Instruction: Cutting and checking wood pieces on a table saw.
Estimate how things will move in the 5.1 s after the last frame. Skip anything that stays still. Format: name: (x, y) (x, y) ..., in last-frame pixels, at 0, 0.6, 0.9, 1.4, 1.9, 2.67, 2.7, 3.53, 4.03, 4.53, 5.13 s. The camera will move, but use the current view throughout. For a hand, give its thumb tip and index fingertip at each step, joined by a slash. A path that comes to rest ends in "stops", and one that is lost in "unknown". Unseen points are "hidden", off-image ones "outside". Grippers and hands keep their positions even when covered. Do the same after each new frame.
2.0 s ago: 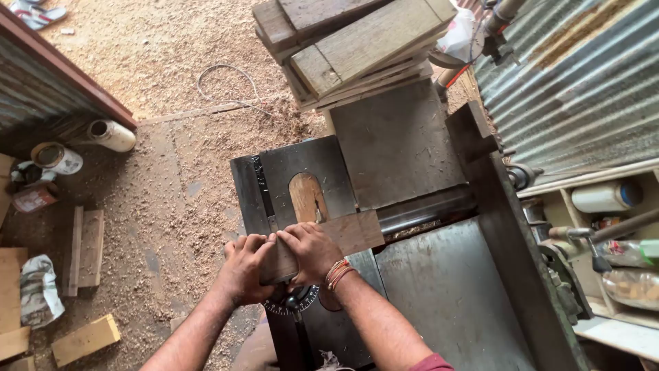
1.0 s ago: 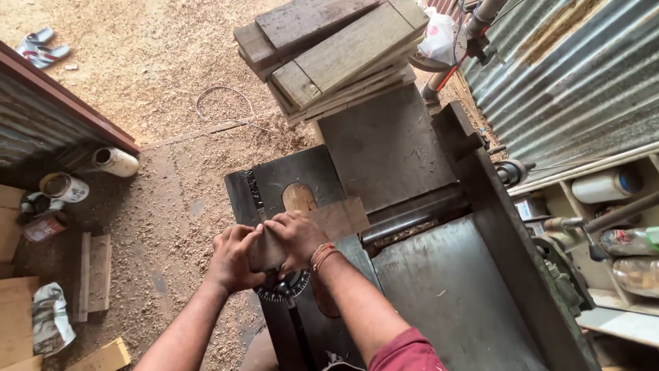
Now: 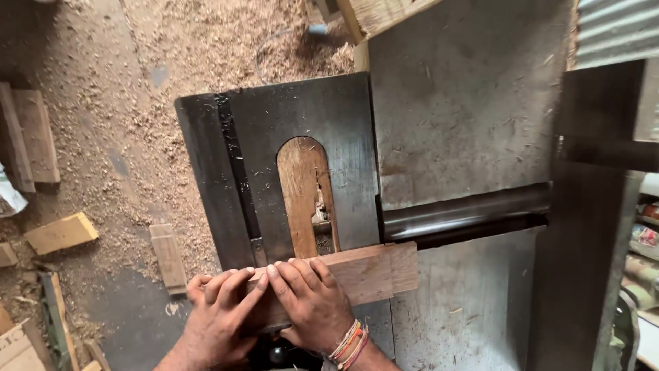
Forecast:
reddish-brown slotted plank: (307, 286) (310, 278) (309, 270) (305, 264) (310, 365) outside outside (300, 344) (303, 300) (289, 353) (299, 364)
black miter gauge: (278, 350) (276, 344) (276, 336) (269, 328) outside outside outside outside (280, 343) outside outside
left hand: (256, 334)/(263, 277) (251, 326)/(262, 270) (247, 317)/(261, 257) (250, 306)/(253, 246) outside/(245, 341) outside outside outside/(253, 320) (252, 334)/(255, 281) outside outside
right hand: (277, 324)/(273, 267) (279, 309)/(273, 258) (277, 305)/(272, 249) (259, 313)/(259, 258) outside outside outside outside/(295, 351) (286, 342)/(264, 295) outside/(266, 358) outside

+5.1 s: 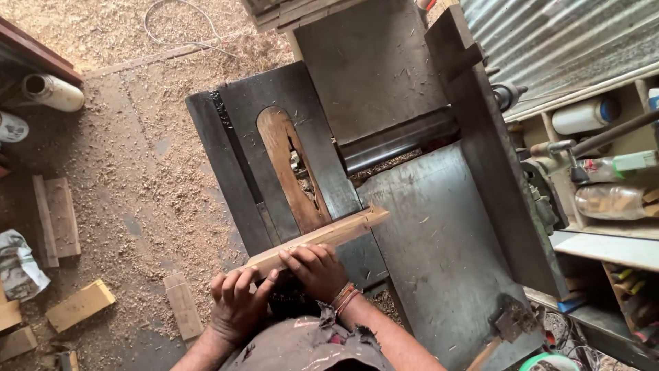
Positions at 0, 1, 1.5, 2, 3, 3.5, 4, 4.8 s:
reddish-brown slotted plank: (305, 245) (302, 217) (295, 218) (299, 222) (284, 187) (283, 181) stops
black miter gauge: (291, 299) hidden hidden (293, 262) (267, 240) (266, 234) stops
left hand: (265, 290)/(275, 272) (268, 234)/(273, 210) (265, 228)/(260, 222) (280, 261)/(274, 211) (257, 237)/(257, 187) (261, 230)/(253, 182) (265, 228)/(251, 178) (256, 229)/(252, 177)

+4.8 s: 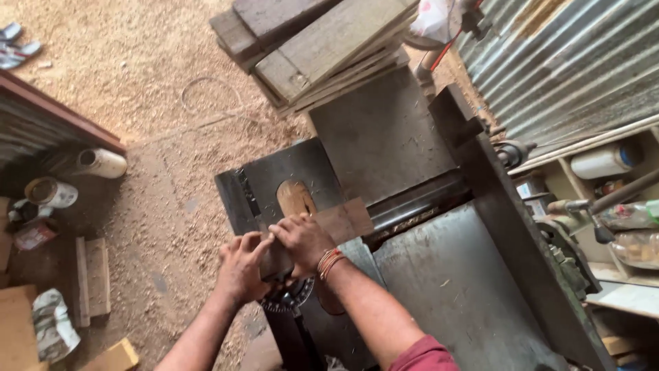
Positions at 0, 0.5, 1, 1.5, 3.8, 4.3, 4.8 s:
reddish-brown slotted plank: (301, 237) (302, 239) (315, 281) (309, 280) (330, 276) (324, 275) (317, 275)
black miter gauge: (285, 291) (287, 295) (300, 340) (296, 335) hidden hidden (299, 320)
left hand: (274, 285)/(270, 234) (280, 289)/(271, 237) (297, 329)/(290, 282) (285, 315)/(290, 295) (296, 313)/(298, 272) (290, 316)/(293, 268) (283, 324)/(291, 266)
right hand: (284, 281)/(271, 228) (287, 286)/(273, 228) (303, 326)/(290, 277) (296, 300)/(288, 282) unknown

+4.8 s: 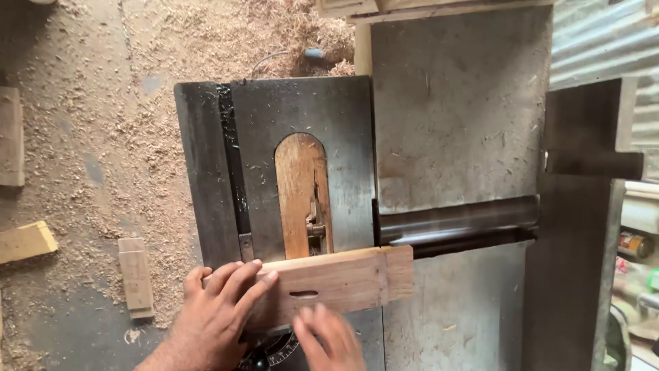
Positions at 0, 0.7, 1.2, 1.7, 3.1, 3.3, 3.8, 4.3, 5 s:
reddish-brown slotted plank: (307, 286) (304, 266) (307, 264) (308, 280) (135, 302) (127, 319) (116, 339) (100, 368) (100, 368)
black miter gauge: (268, 350) (265, 334) (256, 339) (249, 342) outside outside outside outside outside
grey-brown plank with pale edge: outside outside outside outside outside outside outside (287, 280) outside
left hand: (244, 341)/(273, 268) (256, 312)/(265, 248) (258, 322)/(261, 250) (238, 315)/(251, 252) outside/(125, 368) (118, 358)/(108, 335) (382, 176)/(434, 21) (163, 358)/(207, 292) outside/(227, 349)
right hand: (285, 351)/(293, 310) (283, 298)/(261, 233) (261, 319)/(256, 242) (259, 336)/(247, 259) outside outside (305, 333)/(306, 325) outside outside

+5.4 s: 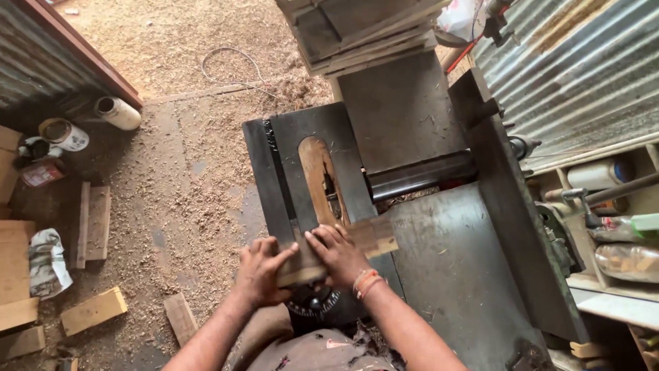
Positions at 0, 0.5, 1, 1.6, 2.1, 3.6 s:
black miter gauge: (312, 297) (306, 269) (309, 289) (313, 316) (315, 301) (315, 301)
grey-brown plank with pale edge: (324, 253) (319, 223) (335, 263) (334, 270) (329, 251) (335, 254)
left hand: (286, 293)/(295, 245) (282, 259)/(293, 217) (288, 265)/(292, 250) (283, 293)/(291, 273) (293, 301)/(291, 238) (300, 283)/(303, 268)
right hand: (320, 287)/(308, 231) (312, 251)/(302, 203) unknown

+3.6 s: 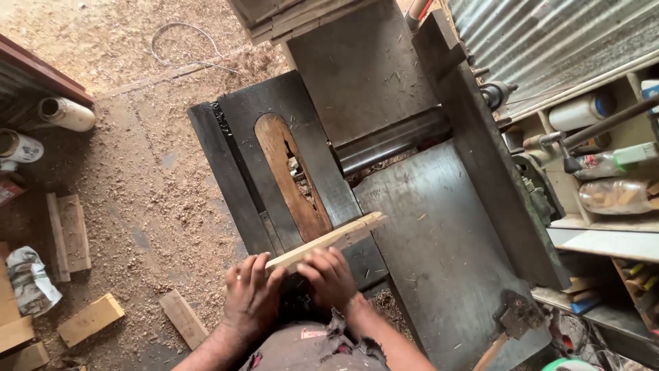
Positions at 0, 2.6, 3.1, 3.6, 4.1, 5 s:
black miter gauge: (295, 297) (282, 291) (269, 274) (273, 257) (283, 305) (281, 274)
grey-brown plank with pale edge: (312, 247) (290, 239) (283, 224) (286, 210) (292, 259) (297, 221)
left hand: (279, 280)/(280, 265) (268, 288)/(257, 229) (253, 270)/(245, 217) (258, 254)/(250, 200) (262, 297)/(263, 278) (265, 272)/(254, 215)

